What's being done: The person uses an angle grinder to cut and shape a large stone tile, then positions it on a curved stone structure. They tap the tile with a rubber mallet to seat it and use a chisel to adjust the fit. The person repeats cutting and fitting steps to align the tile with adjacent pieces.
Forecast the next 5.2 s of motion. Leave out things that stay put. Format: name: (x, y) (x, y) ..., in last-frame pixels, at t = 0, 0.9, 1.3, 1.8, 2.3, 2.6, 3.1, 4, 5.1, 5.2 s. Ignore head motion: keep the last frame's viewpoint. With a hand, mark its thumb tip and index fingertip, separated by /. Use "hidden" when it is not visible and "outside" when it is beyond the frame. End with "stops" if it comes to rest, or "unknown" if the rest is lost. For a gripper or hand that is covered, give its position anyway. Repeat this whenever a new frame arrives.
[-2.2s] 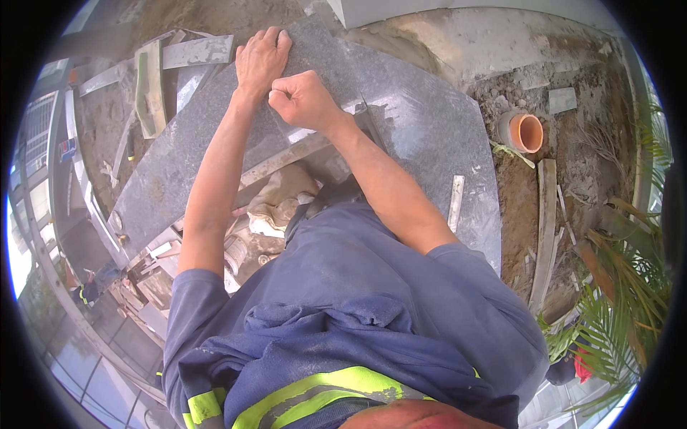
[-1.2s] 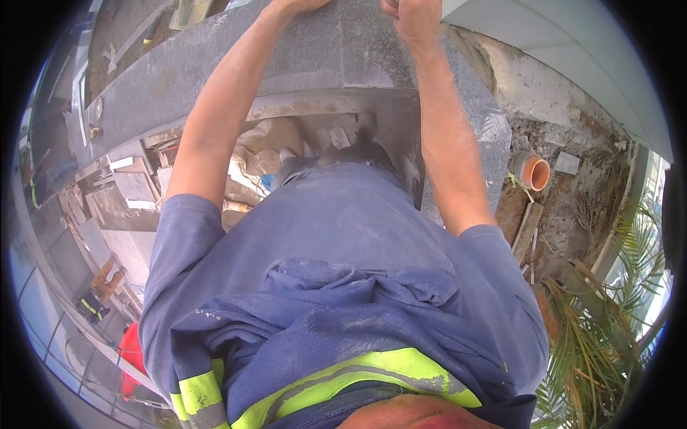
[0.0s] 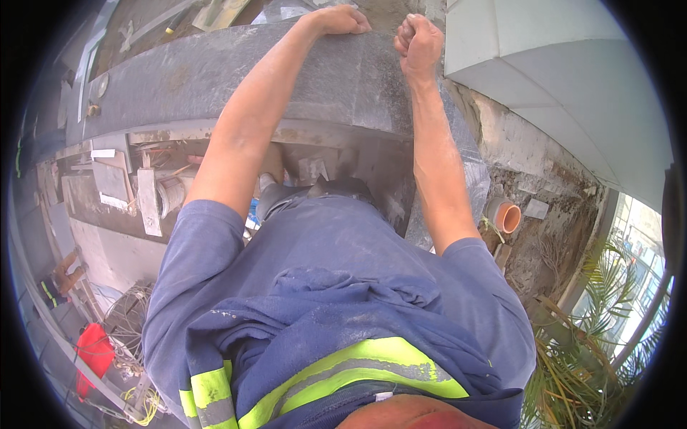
orange angle grinder: hidden hidden hidden hidden (205, 227) (205, 227) (205, 227) (209, 233) (277, 115) (287, 124)
left hand: (363, 29)/(365, 32) (350, 35)/(353, 31) (342, 30)/(350, 26) (356, 33)/(358, 25) (237, 148)/(240, 145) (232, 225)/(237, 226) (241, 226)/(244, 231) (239, 243)/(240, 243) (265, 108)/(288, 99) (298, 105)/(304, 95)
right hand: (409, 18)/(411, 34) (377, 21)/(371, 24) (377, 19)/(369, 31) (388, 19)/(387, 39) (297, 47)/(299, 41) (206, 92)/(209, 70) (231, 51)/(247, 27) (216, 81)/(214, 69) (266, 186)/(267, 157) (276, 184)/(283, 164)

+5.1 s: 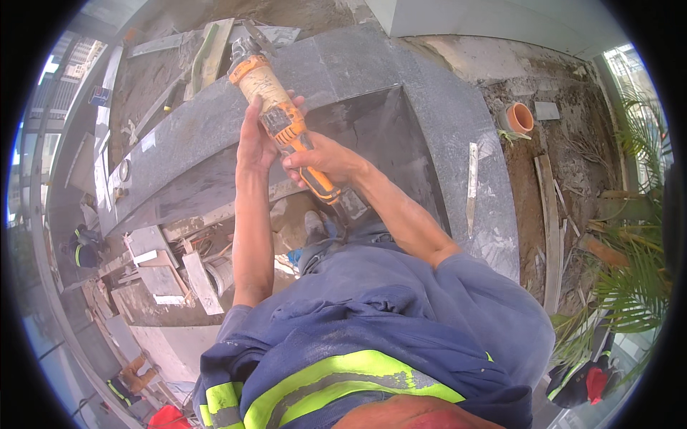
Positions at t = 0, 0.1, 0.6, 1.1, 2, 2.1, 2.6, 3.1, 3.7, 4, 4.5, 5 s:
orange angle grinder: (276, 109) (287, 114) (322, 77) (331, 72) (305, 66) (306, 67) (306, 67) (306, 64) (306, 66) (308, 70) (308, 69) (310, 77)
left hand: (263, 103)/(281, 98) (288, 96)/(293, 93) (354, 67)/(343, 63) (361, 65)/(354, 63) (305, 37)/(309, 44) (305, 37)/(310, 45) (306, 37)/(311, 44) (306, 36)/(312, 44) (310, 35)/(315, 45) (311, 40)/(317, 48) (312, 42)/(317, 49) (316, 48)/(320, 55)
right hand: (284, 161)/(280, 145) (295, 162)/(297, 151) (328, 142)/(349, 133) (336, 135)/(356, 128) (307, 122)/(325, 108) (307, 123)/(325, 108) (307, 123)/(325, 107) (306, 121)/(325, 105) (309, 117)/(329, 101) (311, 123)/(332, 105) (317, 120)/(334, 104) (314, 129)/(335, 110)

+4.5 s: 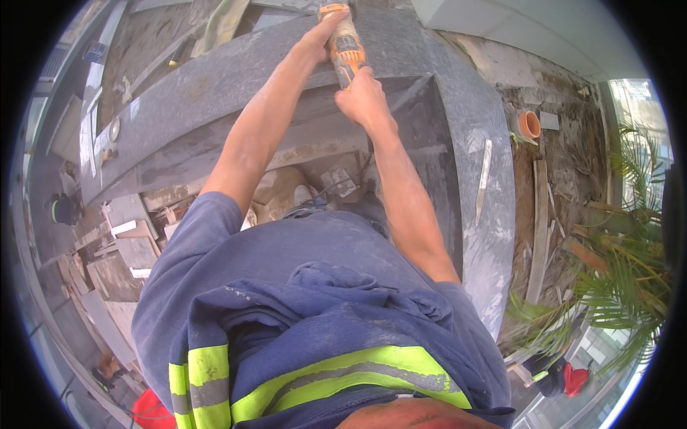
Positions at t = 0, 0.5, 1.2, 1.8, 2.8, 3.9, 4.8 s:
orange angle grinder: (343, 43) (345, 50) (346, 53) (347, 53) (350, 62) (353, 75) (356, 82)
left hand: (347, 17)/(347, 25) (350, 23)/(349, 31) (351, 23)/(347, 29) (353, 24)/(351, 32) (356, 31)/(352, 37) (359, 42)/(356, 46) (363, 48)/(359, 51)
right hand: (347, 94)/(364, 81) (345, 103)/(365, 88) (347, 106)/(365, 91) (348, 109)/(366, 95) (351, 120)/(369, 106) (354, 138)/(371, 121) (357, 147)/(374, 131)

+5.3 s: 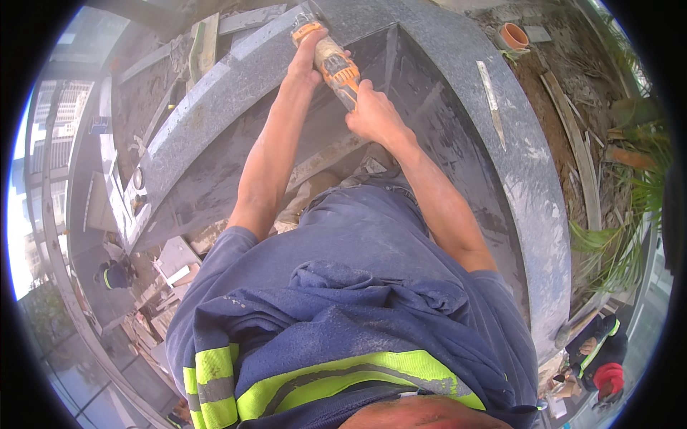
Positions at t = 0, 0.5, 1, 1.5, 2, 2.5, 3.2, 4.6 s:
orange angle grinder: (332, 61) (333, 63) (338, 69) (346, 77) (311, 68) (245, 149) (309, 269) (309, 274)
left hand: (325, 31)/(326, 35) (326, 33)/(326, 36) (331, 39)/(330, 42) (338, 46)/(338, 49) (296, 35)/(299, 36) (218, 151)/(229, 132) (302, 261)/(308, 260) (347, 262)/(350, 269)
right hand: (355, 116)/(367, 99) (356, 117)/(366, 99) (361, 125)/(373, 108) (368, 134)/(379, 118) (338, 126)/(351, 99) (328, 164)/(317, 152) (305, 242)/(290, 240) (335, 210)/(337, 206)

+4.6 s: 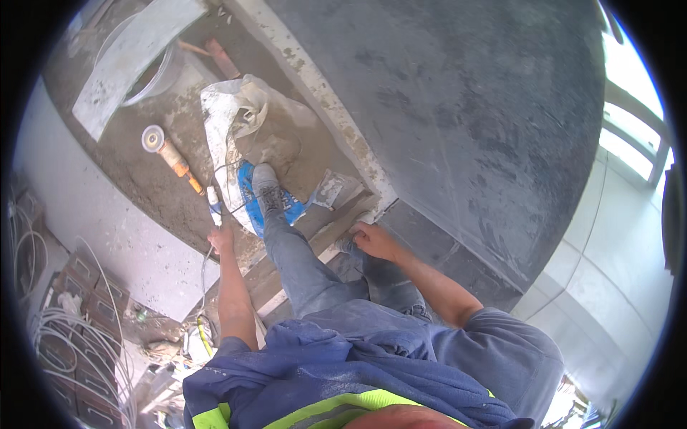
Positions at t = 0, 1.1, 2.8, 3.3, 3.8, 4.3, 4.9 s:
left hand: (228, 221)/(214, 224) (548, 230)/(546, 222) (544, 231)/(542, 225) (545, 232)/(542, 226) (547, 225)/(543, 215) (542, 220)/(540, 212) (538, 261)/(546, 256)
right hand: (357, 237)/(354, 229) (526, 275)/(528, 272) (556, 273)/(548, 279) (562, 280)/(553, 287) (551, 267)/(547, 261) unknown

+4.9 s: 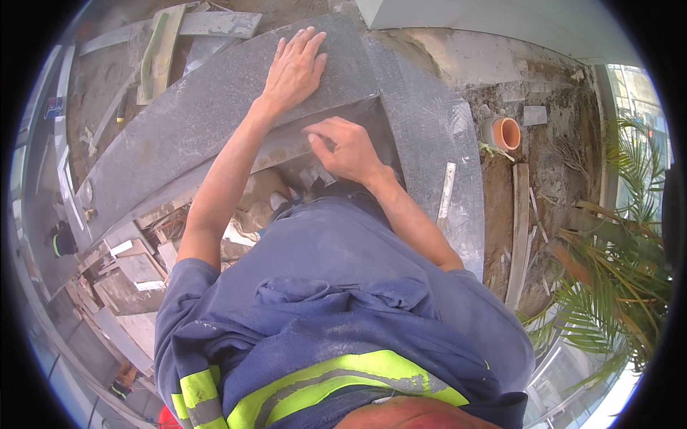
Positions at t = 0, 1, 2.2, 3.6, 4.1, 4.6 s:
left hand: (323, 58)/(325, 33) (221, 228)/(219, 219) (224, 285)/(225, 281) (267, 337)/(268, 332) (226, 354)/(227, 350) (223, 333)/(227, 331)
right hand: (313, 140)/(308, 134) (191, 213)/(192, 209) (128, 190)/(128, 189) (145, 237)/(143, 232) (241, 302)/(242, 298) (228, 303)/(234, 299)

